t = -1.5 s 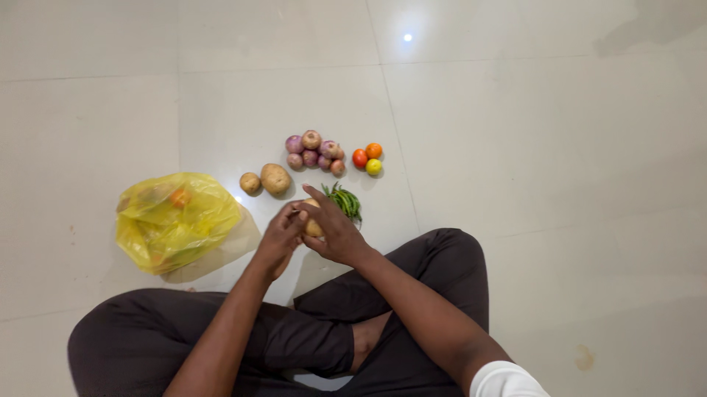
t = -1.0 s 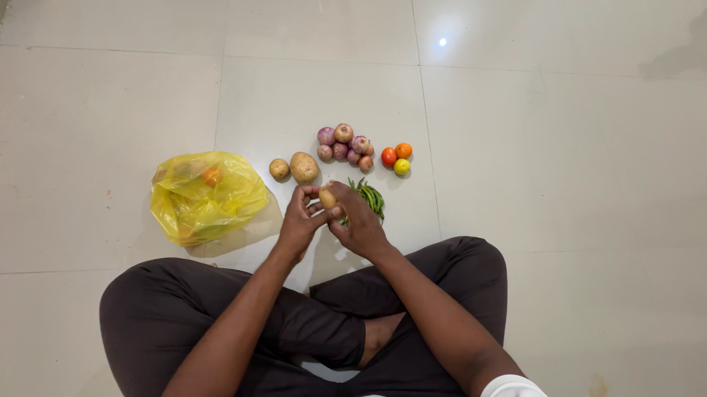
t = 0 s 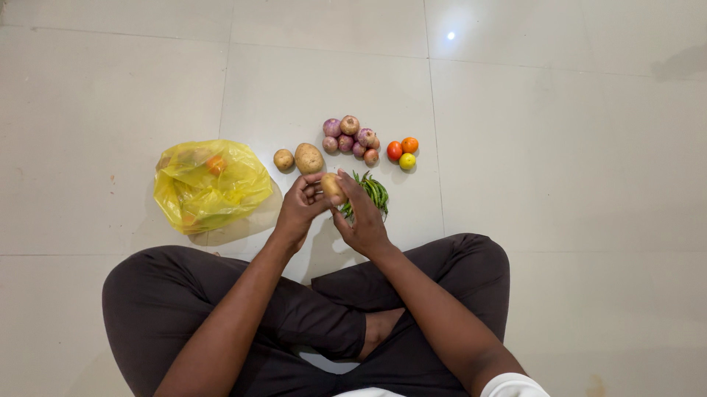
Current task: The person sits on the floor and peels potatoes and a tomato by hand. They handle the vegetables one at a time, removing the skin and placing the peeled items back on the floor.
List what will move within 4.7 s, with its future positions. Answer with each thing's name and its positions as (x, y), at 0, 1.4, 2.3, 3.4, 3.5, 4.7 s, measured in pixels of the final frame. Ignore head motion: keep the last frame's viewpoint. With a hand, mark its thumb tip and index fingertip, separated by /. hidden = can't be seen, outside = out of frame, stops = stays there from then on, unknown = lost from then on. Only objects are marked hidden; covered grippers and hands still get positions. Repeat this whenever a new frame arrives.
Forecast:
left hand: (336, 199)/(327, 176) (339, 200)/(323, 170) (337, 198)/(337, 185) (330, 192)/(335, 192) (334, 201)/(335, 195) (335, 205)/(333, 180)

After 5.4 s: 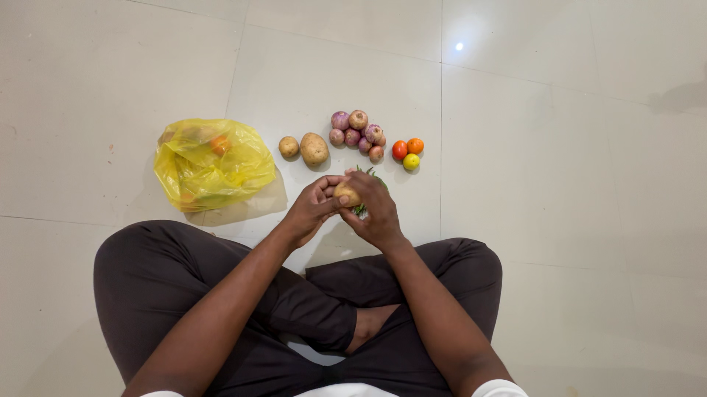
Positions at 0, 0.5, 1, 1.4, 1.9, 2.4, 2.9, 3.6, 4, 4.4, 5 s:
medium oval potato: (348, 193) (340, 183) (348, 198) (346, 198) (299, 170) (301, 169) (300, 155) (299, 136) (291, 142) stops
large potato: (314, 148) (314, 148) (314, 148) (314, 148) (314, 148) (314, 148) (309, 134) (304, 117) stops
small round potato: (288, 147) (288, 147) (288, 147) (288, 147) (288, 147) (288, 147) (285, 135) (278, 118) stops
left hand: (345, 196)/(347, 181) (340, 191)/(338, 168) (347, 199)/(352, 185) (348, 201)/(345, 177) (287, 165)/(289, 161) (323, 180)/(290, 144) (320, 150)/(300, 124) (307, 134)/(282, 104) (201, 114)/(197, 114) (200, 174)/(198, 165) (219, 145)/(197, 112)
right hand: (339, 207)/(348, 180) (339, 202)/(347, 170) (341, 209)/(343, 175) (338, 210)/(345, 173) (338, 211)/(339, 191) (340, 215)/(339, 198) (339, 213)/(338, 196) (343, 209)/(342, 193) (343, 215)/(342, 198) (338, 213)/(335, 180) (342, 207)/(338, 187)

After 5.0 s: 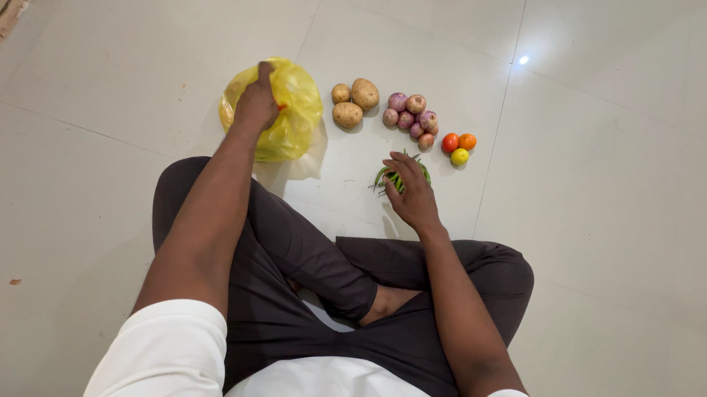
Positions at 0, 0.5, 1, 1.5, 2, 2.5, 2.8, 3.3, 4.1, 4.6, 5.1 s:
red tomato: (281, 107) (285, 101) (291, 94) (395, 162) (398, 157) (398, 153) (398, 155) (400, 160) (400, 169) (392, 148) (399, 155)
left hand: (279, 104)/(267, 69) (279, 110)/(279, 98) (303, 102)/(290, 90) (386, 158)/(388, 152) (395, 148)/(393, 149) (395, 157)/(393, 147) (400, 165)/(396, 146) (400, 167)/(398, 149) (399, 163)/(401, 156) (387, 145)/(390, 142) (386, 141)/(395, 151)
right hand: (386, 183)/(386, 162) (383, 185)/(384, 168) (409, 166)/(423, 144) (392, 172)/(399, 144) (392, 165)/(402, 133) (392, 166)/(406, 139) (395, 168)/(405, 135) (392, 173)/(404, 139) (394, 172)/(401, 144) (388, 165)/(405, 138) (387, 165)/(412, 144)

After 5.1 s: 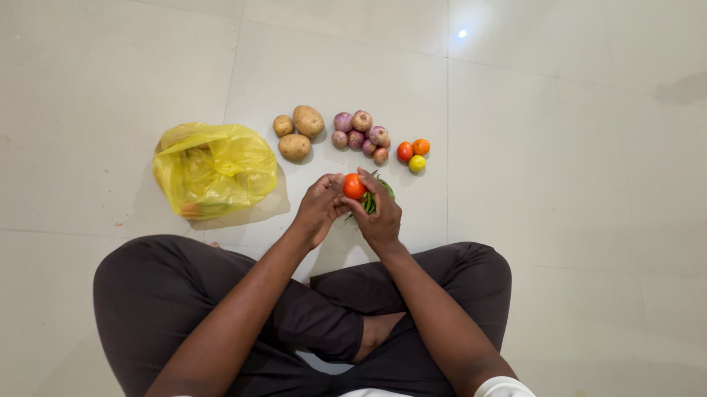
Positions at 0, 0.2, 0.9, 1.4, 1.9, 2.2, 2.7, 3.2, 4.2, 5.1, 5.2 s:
left hand: (337, 176)/(350, 182) (342, 176)/(353, 185) (358, 201)/(354, 183) (350, 192)/(350, 176) (345, 182)/(351, 182) (356, 196)/(354, 186) (352, 193)/(355, 185) (348, 189)/(349, 175) (351, 193)/(350, 185) (354, 199)/(356, 193) (356, 204)/(356, 190)

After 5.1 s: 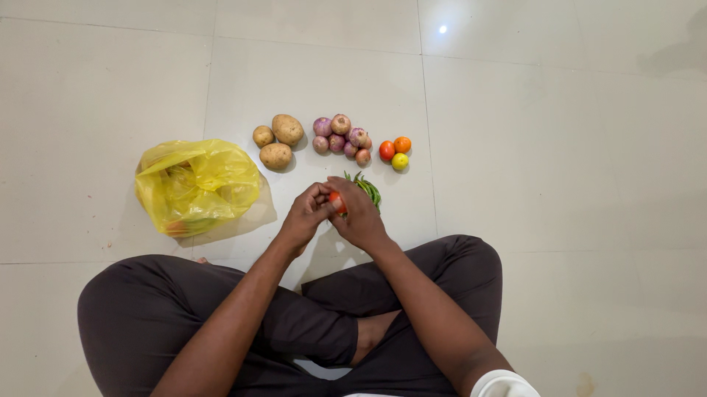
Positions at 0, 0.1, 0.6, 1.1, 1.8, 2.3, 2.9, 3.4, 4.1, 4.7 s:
left hand: (336, 202)/(338, 196) (338, 207)/(338, 193) (332, 199)/(331, 183) (328, 193)/(321, 181) (330, 194)/(330, 190) (336, 200)/(330, 191) (337, 205)/(327, 183) (334, 199)/(326, 178) (319, 183)/(320, 176) (333, 198)/(325, 188)

